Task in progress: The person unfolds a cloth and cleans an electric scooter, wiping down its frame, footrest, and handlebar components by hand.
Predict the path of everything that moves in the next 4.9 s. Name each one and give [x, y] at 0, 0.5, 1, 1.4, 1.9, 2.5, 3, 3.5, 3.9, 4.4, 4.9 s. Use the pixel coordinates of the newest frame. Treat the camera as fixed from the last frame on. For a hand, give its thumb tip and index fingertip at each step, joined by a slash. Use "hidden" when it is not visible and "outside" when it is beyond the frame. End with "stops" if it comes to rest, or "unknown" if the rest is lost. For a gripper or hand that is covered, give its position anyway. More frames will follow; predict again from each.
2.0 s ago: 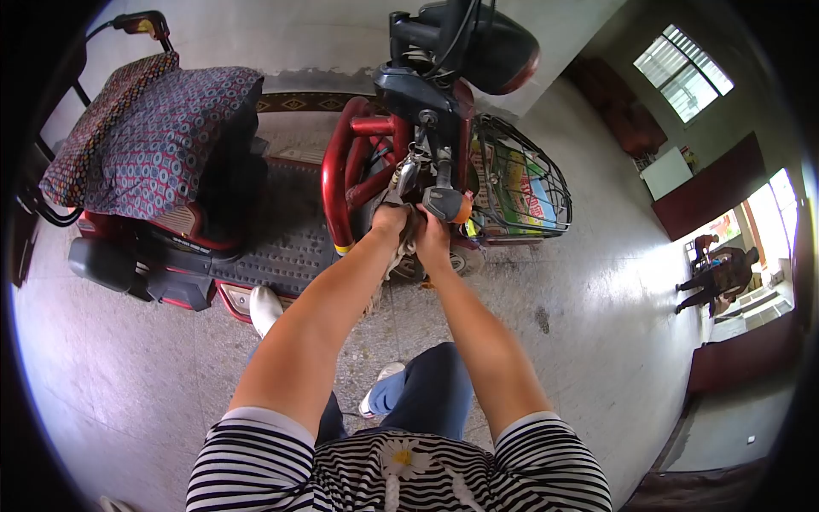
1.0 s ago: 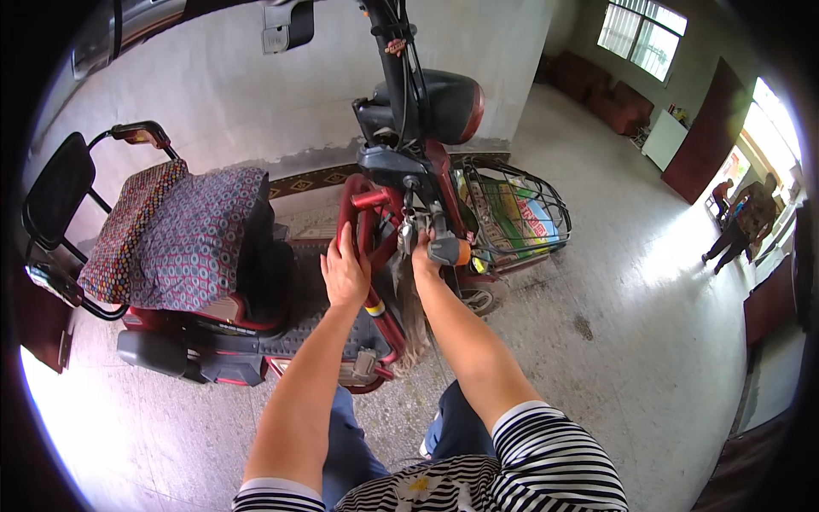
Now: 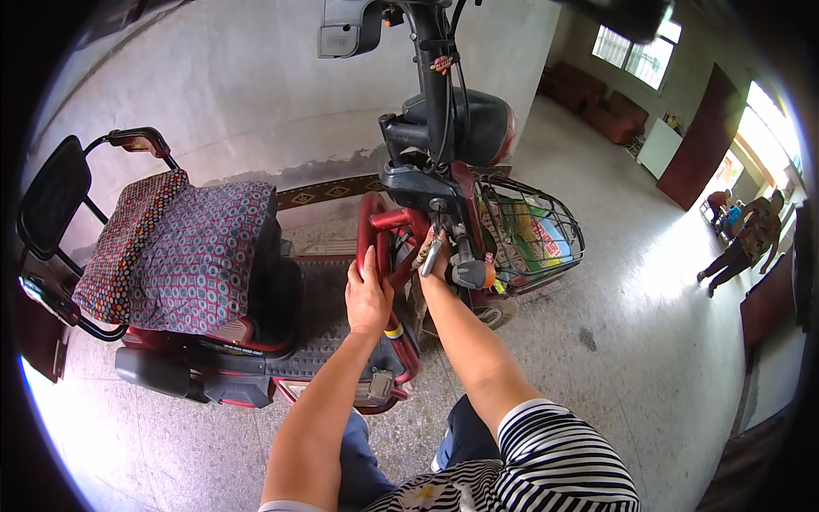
off-white cleaning cloth: [420, 284] [432, 235] [437, 327] [458, 346] [452, 294] [440, 245] [433, 298] [441, 250] [443, 232] [460, 291] [466, 302]
left hand: [384, 279]/[369, 246] [381, 278]/[367, 246] [406, 301]/[401, 275] [462, 321]/[452, 305] [440, 235]/[433, 232] [440, 229]/[432, 226] [448, 247]/[458, 246] [447, 238]/[451, 230] [442, 225]/[427, 214] [463, 242]/[463, 227] [466, 245]/[475, 232]
right hand: [432, 225]/[425, 228] [428, 224]/[427, 219] [440, 293]/[447, 288] [484, 292]/[486, 287] [502, 219]/[508, 220] [503, 221]/[508, 223] unknown

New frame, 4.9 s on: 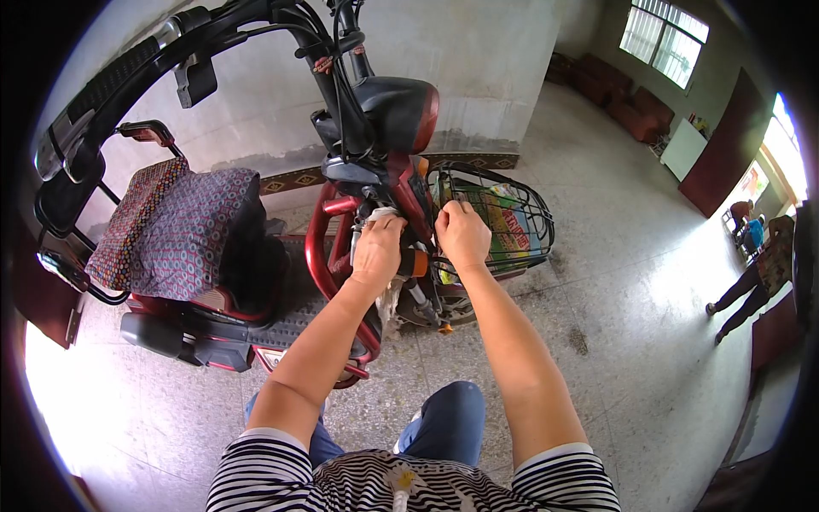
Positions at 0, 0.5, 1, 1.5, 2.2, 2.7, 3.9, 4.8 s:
off-white cleaning cloth: [389, 289] [394, 292] [397, 288] [398, 293] [395, 287] [361, 305] [404, 288] [389, 297]
left hand: [393, 232]/[404, 219] [394, 227]/[399, 217] [394, 231]/[394, 212] [394, 230]/[397, 213] [399, 224]/[402, 208] [349, 266]/[347, 248] [332, 268]/[333, 255] [342, 276]/[341, 266]

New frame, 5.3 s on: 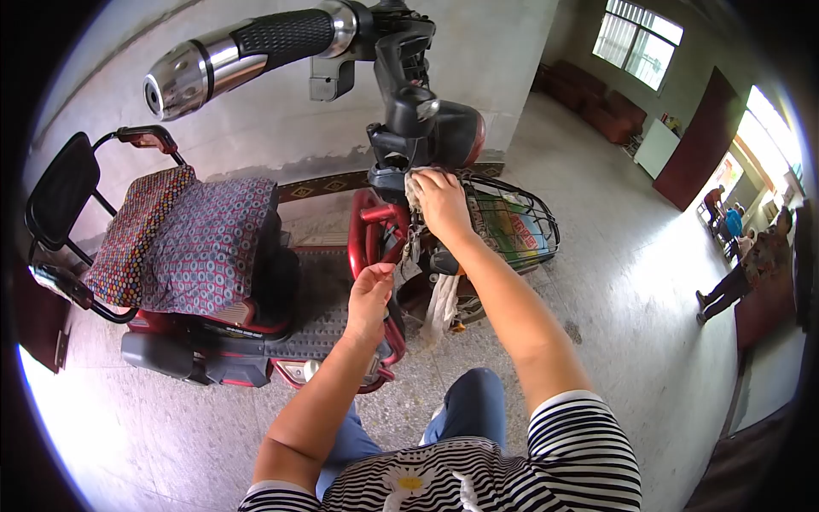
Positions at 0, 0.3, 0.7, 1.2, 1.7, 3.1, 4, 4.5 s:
off-white cleaning cloth: [442, 288] [443, 240] [445, 288] [444, 286] [447, 282] [466, 217] [462, 209] [459, 211]
right hand: [421, 185]/[419, 174] [457, 193]/[456, 187] [445, 181]/[446, 171] [430, 166]/[437, 164] [433, 148]/[439, 154] [454, 110]/[462, 104] [431, 81]/[436, 86] [452, 96]/[460, 97]

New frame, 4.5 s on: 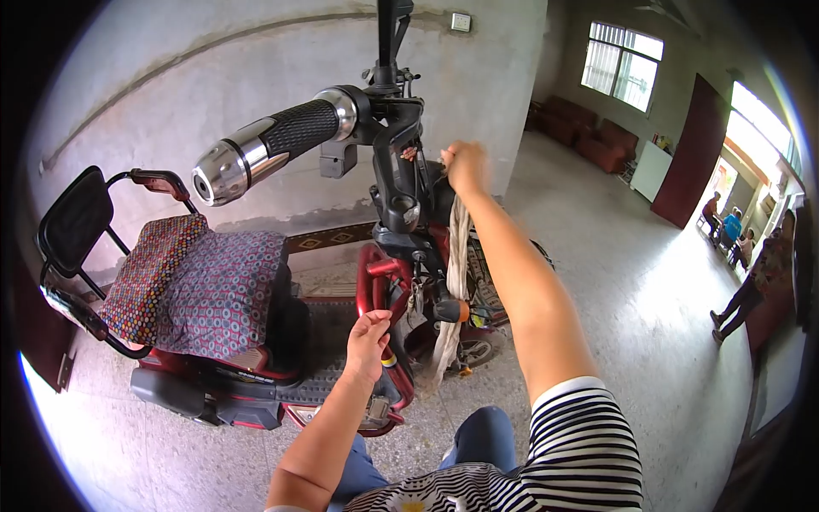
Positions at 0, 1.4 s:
off-white cleaning cloth: [457, 262] [517, 349]
left hand: [384, 320]/[385, 312] [448, 354]/[452, 348]
right hand: [445, 155]/[453, 155] [554, 295]/[558, 287]

